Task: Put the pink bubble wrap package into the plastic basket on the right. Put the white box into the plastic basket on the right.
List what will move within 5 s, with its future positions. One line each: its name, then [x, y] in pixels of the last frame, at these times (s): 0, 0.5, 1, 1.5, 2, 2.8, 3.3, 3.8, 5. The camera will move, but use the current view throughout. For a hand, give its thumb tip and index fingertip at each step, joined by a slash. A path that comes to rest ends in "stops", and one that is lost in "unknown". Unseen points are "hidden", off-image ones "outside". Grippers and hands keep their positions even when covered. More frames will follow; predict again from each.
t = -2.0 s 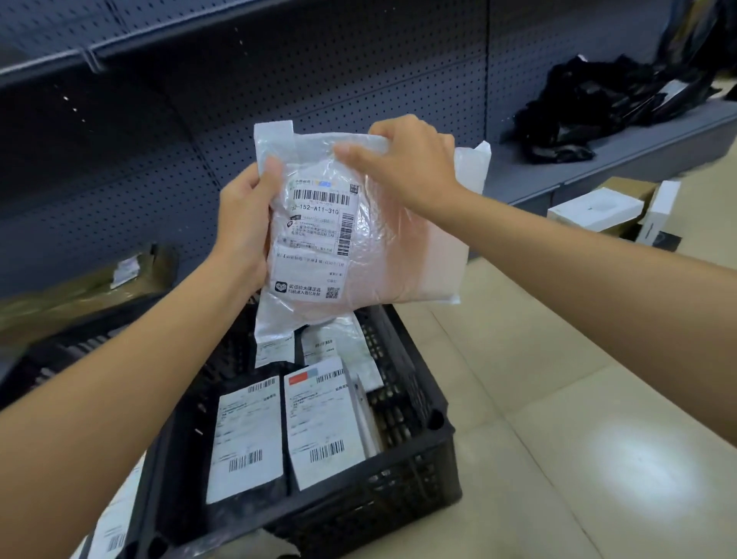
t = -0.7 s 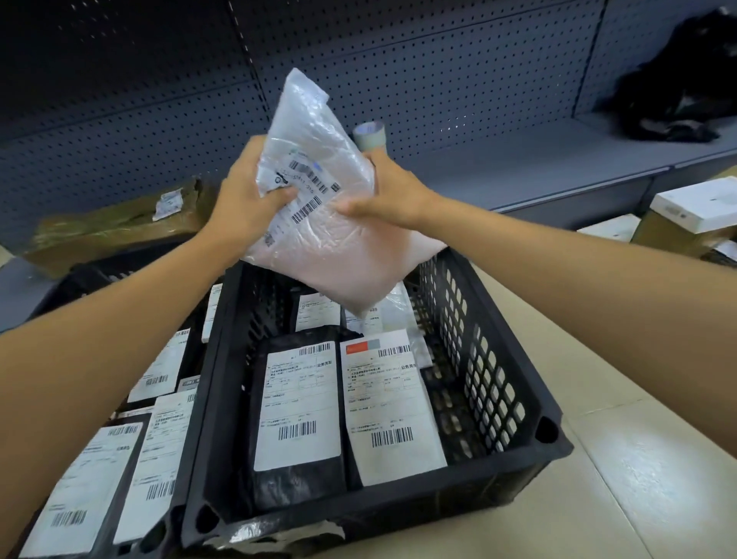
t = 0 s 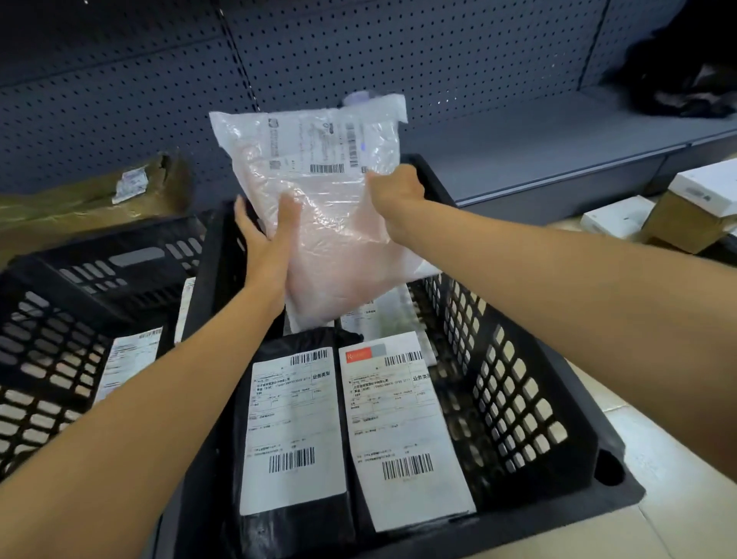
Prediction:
pink bubble wrap package: [328, 213] [369, 270] [370, 300] [372, 304] [378, 309] [374, 305] [375, 309] [372, 307] [571, 278]
left hand: [297, 193]/[245, 193] [364, 264]/[341, 260] [373, 286]/[344, 279] [365, 338]/[354, 263] [367, 345]/[372, 281] [377, 343]/[372, 282] [374, 343]/[370, 284] [365, 308]/[360, 272] [600, 160]/[598, 168]
right hand: [372, 170]/[382, 175] [380, 259]/[415, 208] [384, 317]/[382, 280] [383, 331]/[377, 285] [385, 303]/[415, 281] [389, 303]/[390, 261] [368, 312]/[383, 280] [375, 309]/[387, 275] [639, 169]/[641, 186]

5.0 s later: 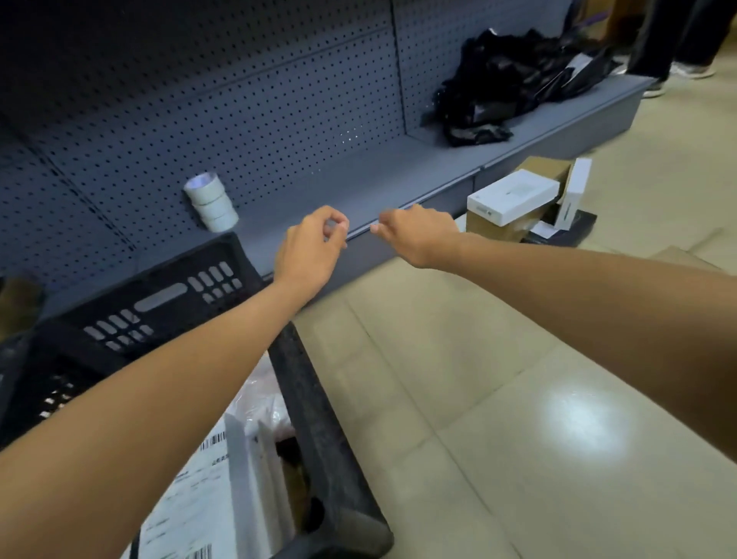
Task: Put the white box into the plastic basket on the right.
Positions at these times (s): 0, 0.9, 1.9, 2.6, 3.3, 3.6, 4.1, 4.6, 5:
white box with shipping label: [512, 196] [509, 196] [498, 214] [459, 229] [345, 222] [267, 199] [207, 248] [163, 339] [138, 367]
left hand: [341, 222]/[347, 227] [437, 226]/[439, 254] [412, 263]/[422, 279] [423, 248]/[429, 268] [328, 218]/[316, 187] [227, 223]/[190, 203] [108, 239]/[128, 233] [82, 276]/[105, 288] [65, 305]/[93, 314]
right hand: [376, 221]/[393, 231] [495, 217]/[508, 191] [494, 246]/[497, 209] [477, 250]/[468, 214] [374, 151]/[375, 184] [324, 151]/[318, 176] [291, 199]/[278, 228] [191, 251]/[194, 279] [174, 286]/[191, 303]

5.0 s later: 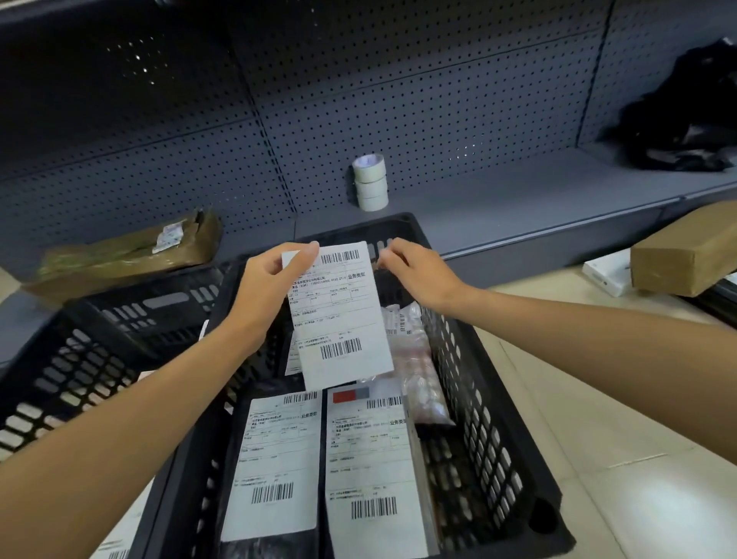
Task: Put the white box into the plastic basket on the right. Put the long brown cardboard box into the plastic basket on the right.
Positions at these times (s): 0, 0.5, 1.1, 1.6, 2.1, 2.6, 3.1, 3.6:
white box with shipping label: [337, 315] [320, 307] [306, 330] [304, 356] [308, 353] [308, 352] [336, 342] [336, 342]
left hand: [315, 245]/[323, 259] [289, 253]/[292, 276] [290, 282]/[301, 291] [298, 335]/[306, 325] [338, 380]/[340, 325] [340, 362]/[336, 319] [344, 287]/[348, 286] [464, 239]/[469, 242]
right hand: [381, 251]/[384, 270] [388, 295]/[384, 296] [382, 286]/[381, 291] [379, 286]/[384, 289] [379, 285]/[386, 288] [380, 285]/[387, 288] [381, 269]/[386, 277] [491, 274]/[481, 263]

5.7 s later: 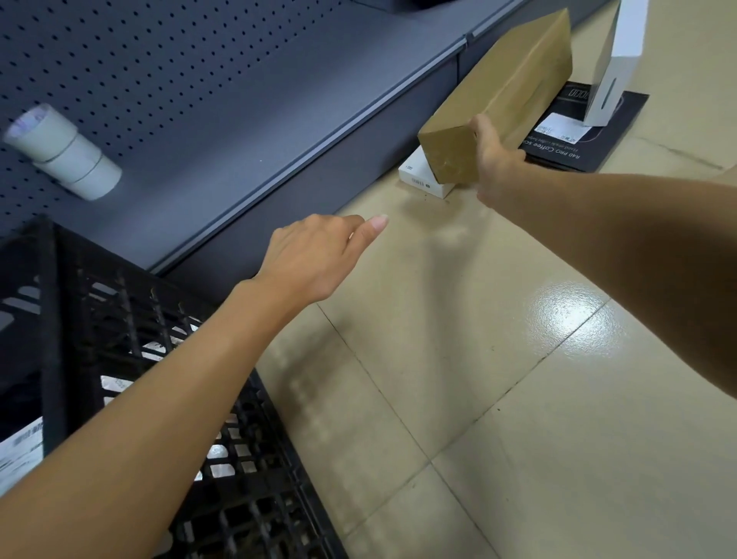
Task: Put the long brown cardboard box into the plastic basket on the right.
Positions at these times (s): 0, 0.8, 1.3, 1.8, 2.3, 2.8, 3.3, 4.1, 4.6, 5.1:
long brown cardboard box: [497, 98] [344, 217] [287, 219] [207, 178] [159, 236] [275, 465] [288, 472] [276, 267] outside hidden
left hand: [380, 216]/[358, 245] [292, 315]/[286, 212] [222, 350]/[228, 201] [33, 198]/outside outside outside [269, 533]/[283, 329] [97, 482]/[19, 299] outside unknown
right hand: [469, 105]/[494, 153] [332, 233]/[330, 272] [255, 224]/[267, 298] [318, 179]/[352, 189] [407, 188]/[411, 190] [276, 323]/[282, 335] [323, 416]/[356, 401] [309, 224]/[266, 245] [208, 108]/[177, 180] outside

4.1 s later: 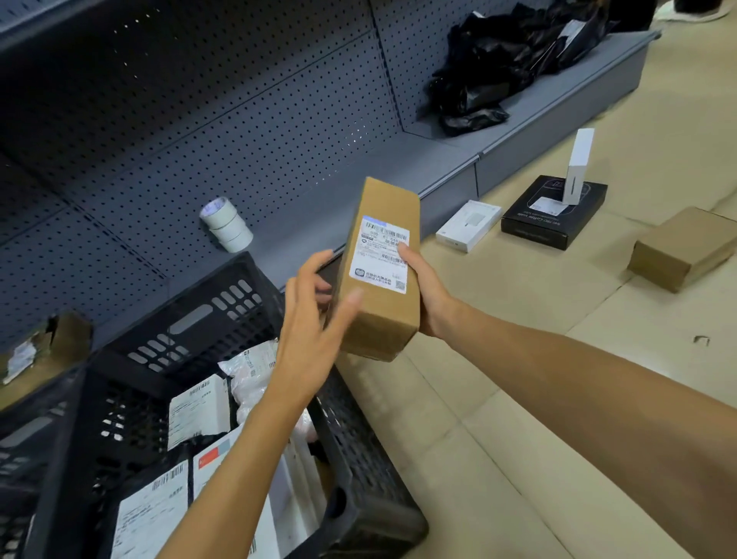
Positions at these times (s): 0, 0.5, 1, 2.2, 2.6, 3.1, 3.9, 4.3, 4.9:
long brown cardboard box: [380, 267] [302, 204] [175, 197] [150, 330] [155, 345] [158, 350] [202, 359] [205, 360] [204, 367]
left hand: [363, 290]/[335, 252] [321, 300]/[263, 240] [208, 328]/[146, 255] [92, 419]/[98, 358] [76, 409]/[115, 353] [126, 402]/[131, 330] [190, 389]/[183, 334] [197, 391]/[188, 335] [190, 391]/[180, 341]
right hand: [398, 247]/[375, 259] [373, 203]/[344, 229] [280, 206]/[259, 214] [179, 294]/[208, 275] [183, 294]/[225, 267] [193, 323]/[224, 278] [246, 343]/[215, 321] [243, 345]/[218, 321] [239, 358]/[217, 329]

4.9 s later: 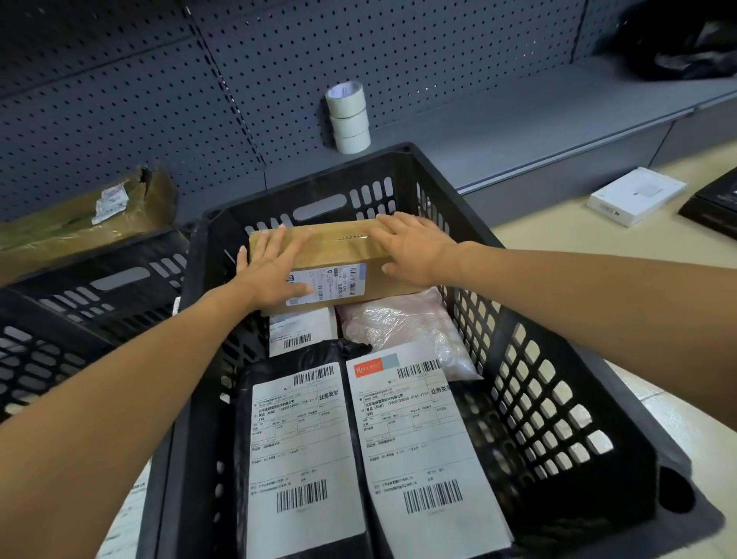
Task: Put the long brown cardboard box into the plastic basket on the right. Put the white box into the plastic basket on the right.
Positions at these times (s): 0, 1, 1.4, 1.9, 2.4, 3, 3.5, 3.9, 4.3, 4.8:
long brown cardboard box: [334, 265] [335, 264] [338, 264] [337, 261] [336, 263] [346, 254] stops
left hand: [310, 287]/[309, 228] [298, 287]/[296, 235] [294, 284]/[298, 233] [296, 282]/[297, 236] [302, 278]/[297, 233] [364, 225]/[355, 179] [523, 162]/[519, 129] [590, 202]/[587, 178] [585, 229]/[582, 217] [693, 236]/[689, 226]
right hand: [385, 266]/[363, 224] [406, 278]/[386, 240] [413, 285]/[390, 252] [412, 280]/[386, 247] [407, 278]/[384, 240] [437, 225]/[412, 190] [590, 196]/[577, 160] [675, 229]/[669, 206] [669, 264]/[668, 244] outside

